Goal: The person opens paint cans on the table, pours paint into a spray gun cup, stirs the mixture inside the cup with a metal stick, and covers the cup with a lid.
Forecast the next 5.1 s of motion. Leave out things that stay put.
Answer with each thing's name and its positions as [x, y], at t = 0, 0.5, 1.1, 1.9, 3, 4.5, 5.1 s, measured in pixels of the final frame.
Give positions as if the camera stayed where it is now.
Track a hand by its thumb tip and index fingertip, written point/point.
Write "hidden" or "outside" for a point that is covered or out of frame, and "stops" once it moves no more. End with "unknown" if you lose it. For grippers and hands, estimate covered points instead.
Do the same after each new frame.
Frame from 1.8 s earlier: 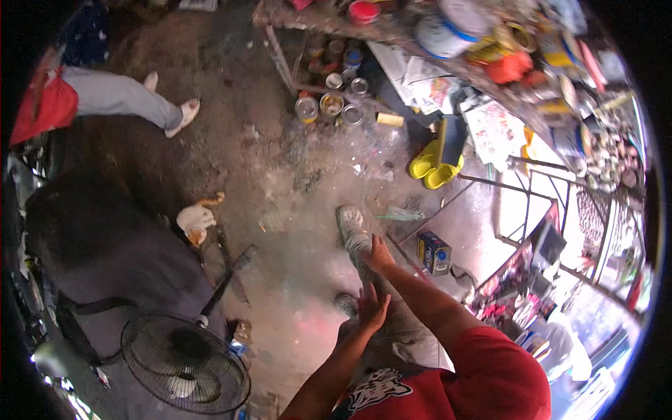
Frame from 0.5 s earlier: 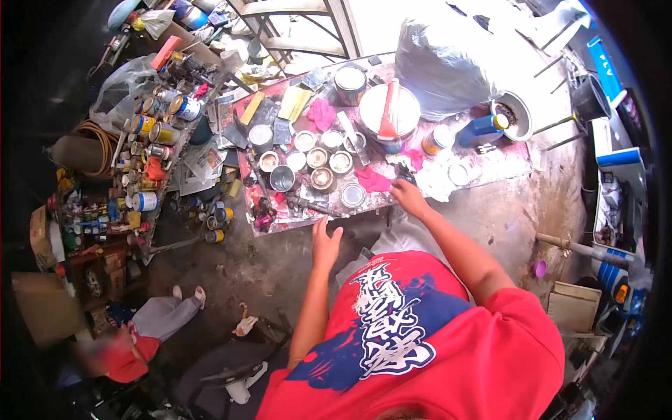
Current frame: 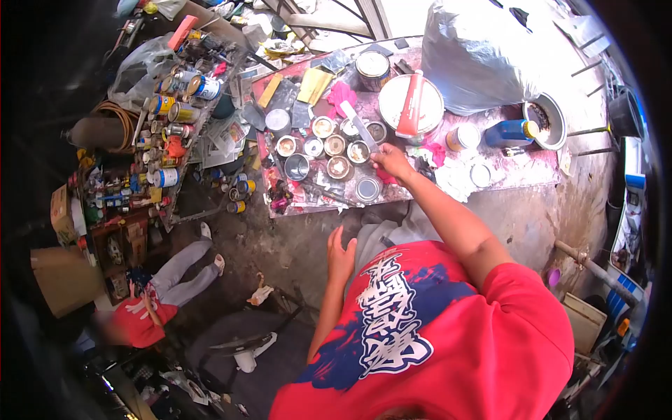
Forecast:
flat metal stick: [360, 127] [355, 203] [374, 219] [351, 209] [301, 313] [359, 245] [382, 207]
left hand: [353, 241]/[340, 227] [362, 216]/[371, 210] [377, 228]/[384, 226] [354, 218]/[361, 218] [304, 328]/[295, 323] [351, 238]/[356, 240] [375, 203]/[361, 177]
right hand: [370, 155]/[371, 155] [370, 241]/[371, 236] [391, 259]/[388, 260] [419, 284]/[418, 282] [310, 320]/[300, 311] [360, 253]/[373, 249] [383, 204]/[387, 206]

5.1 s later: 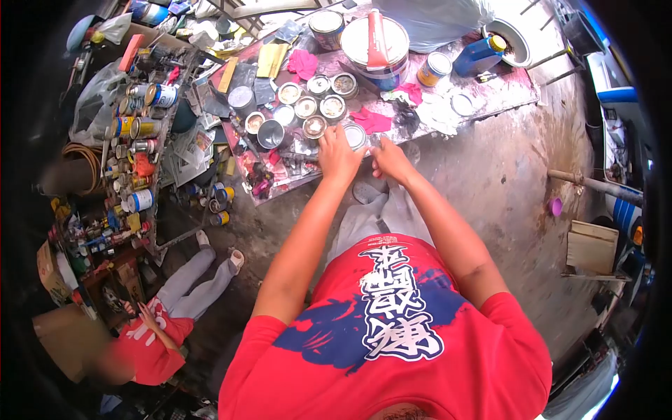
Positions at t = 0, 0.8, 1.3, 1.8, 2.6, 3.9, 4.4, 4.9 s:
flat metal stick: [371, 151] [368, 151] [370, 149] [369, 148] [371, 149] hidden [513, 119] [503, 98]
small yellow and blue paint can: [434, 69] [434, 69] [434, 69] [434, 69] [434, 69] [434, 69] [439, 68] [433, 97]
left hand: [362, 148]/[340, 125] [359, 148]/[353, 123] [362, 149]/[347, 125] [355, 146]/[357, 121] [364, 146]/[356, 124] [370, 124]/[353, 109] [446, 73]/[439, 48] [447, 102]/[411, 63]
right hand: [371, 148]/[376, 150] [370, 147]/[373, 149] [374, 147]/[375, 147] [372, 151]/[373, 155] [371, 148]/[375, 146] [439, 75]/[429, 69] [511, 123]/[505, 105] [508, 112]/[492, 88]

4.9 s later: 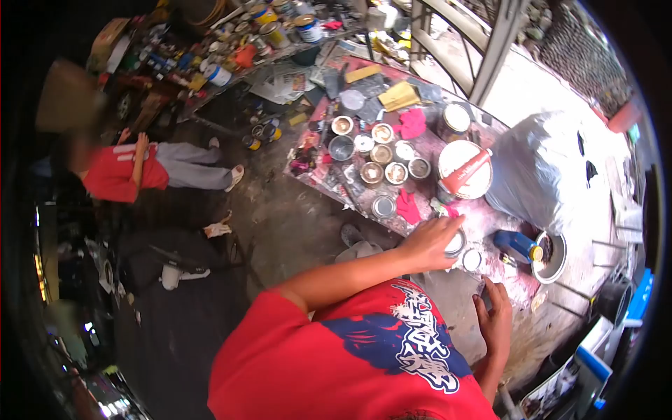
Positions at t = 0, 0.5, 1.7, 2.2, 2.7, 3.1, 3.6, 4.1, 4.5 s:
flat metal stick: [484, 291] [322, 245] [261, 155] [269, 153] [272, 150] [268, 152] [245, 127] [197, 143] [227, 186]
small yellow and blue paint can: [453, 243] [277, 233] [232, 133] [241, 118] [248, 131] [249, 132] hidden hidden hidden
left hand: [452, 257]/[461, 215] [270, 243]/[247, 216] [232, 132]/[224, 124] [243, 118]/[234, 112] [249, 125]/[247, 129] [245, 124]/[241, 127] [246, 189]/[244, 183] [256, 218]/[260, 214] [258, 234]/[260, 235]
right hand: [477, 301]/[485, 279] [315, 258]/[308, 235] [259, 158]/[262, 154] [269, 155]/[271, 151] [270, 150]/[273, 146] [266, 154]/[269, 151] [241, 138]/[243, 132] [202, 153]/[203, 141] [229, 177]/[239, 148]

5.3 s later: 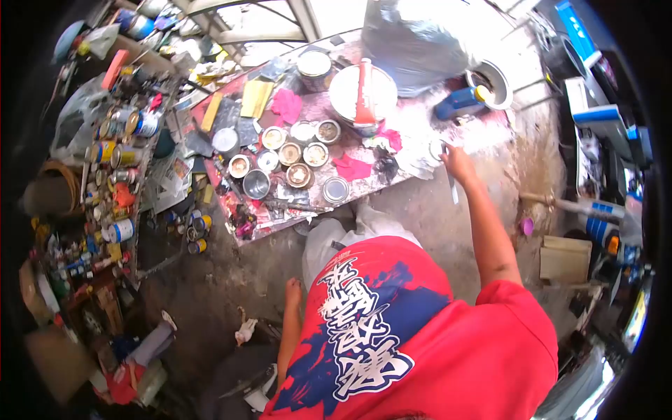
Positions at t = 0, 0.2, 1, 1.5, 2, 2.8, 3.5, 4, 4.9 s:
flat metal stick: [453, 184] [429, 187] [302, 118] [300, 62] [287, 72] [312, 66] stops
left hand: [298, 278]/[297, 276] [303, 278]/[301, 276] [335, 307]/[334, 307] [329, 306]/[327, 304] [291, 245]/[284, 242] [341, 199]/[343, 179] [349, 195]/[346, 178] [349, 193]/[345, 178] [349, 197]/[352, 179]
right hand: [438, 158]/[443, 147] [412, 172]/[413, 159] [267, 119]/[269, 108] [298, 72]/[296, 70] [285, 105]/[275, 91] [340, 202]/[336, 171] [341, 197]/[335, 178] [340, 196]/[333, 179] [343, 201]/[338, 176]

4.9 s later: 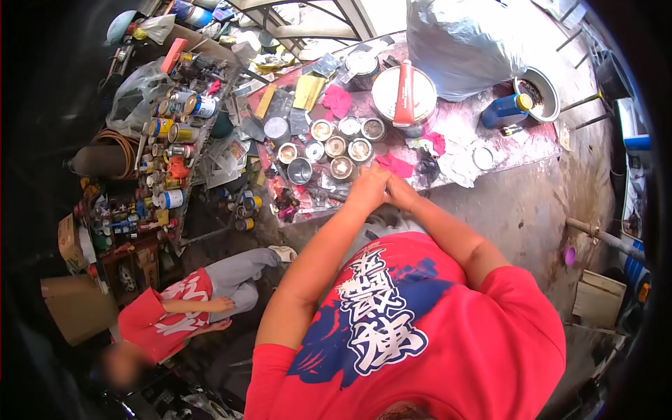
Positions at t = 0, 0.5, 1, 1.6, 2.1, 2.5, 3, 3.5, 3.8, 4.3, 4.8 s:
small yellow and blue paint can: [379, 189] [382, 189] [384, 186] [385, 186] [378, 188] [378, 188] [378, 187] [375, 190] [374, 188] [381, 184] [361, 181]
round metal can lid: hidden hidden hidden hidden [377, 184] [377, 184] [377, 185] [376, 185] [368, 187] [315, 226] [295, 233]
left hand: [383, 194]/[388, 177] [386, 189]/[389, 175] [386, 186]/[388, 174] [388, 183]/[388, 170] [373, 194]/[389, 177] [371, 189]/[385, 184] [374, 190]/[383, 186] [372, 197]/[384, 186] [372, 197]/[374, 177] [324, 227]/[309, 213] [299, 236]/[284, 225]
right hand: [379, 198]/[377, 173] [378, 197]/[377, 174] [378, 196]/[374, 175] [377, 197]/[373, 173] [379, 197]/[379, 170] [379, 198]/[376, 171] [380, 199]/[377, 175] [380, 200]/[376, 170] [379, 199]/[378, 170] [374, 198]/[375, 166] [336, 200]/[350, 171]

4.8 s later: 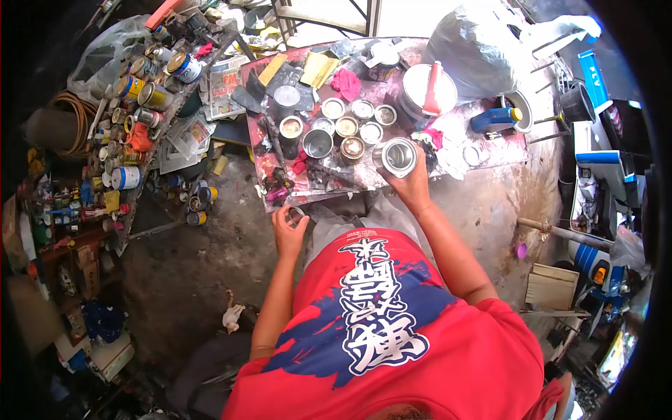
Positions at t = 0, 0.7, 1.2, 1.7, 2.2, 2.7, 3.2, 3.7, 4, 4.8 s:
small yellow and blue paint can: [396, 157] [384, 166] [353, 148] [346, 137] [341, 133] [342, 131] [344, 130] [334, 133] [342, 132] [386, 173]
round metal can lid: [293, 216] [276, 222] [275, 222] [270, 225] [266, 225] [266, 223] [265, 221] [266, 220] [278, 212] [393, 167]
left hand: [306, 218]/[288, 205] [288, 224]/[273, 211] [286, 224]/[270, 212] [281, 228]/[264, 217] [275, 226]/[259, 216] unknown
right hand: [380, 171]/[404, 142] [363, 173]/[396, 149] [348, 162]/[361, 133] [344, 153]/[339, 123] [341, 143]/[329, 121] [338, 138]/[323, 122] [339, 138]/[322, 122] [335, 145]/[326, 118] [330, 151]/[345, 116] [380, 182]/[391, 155]

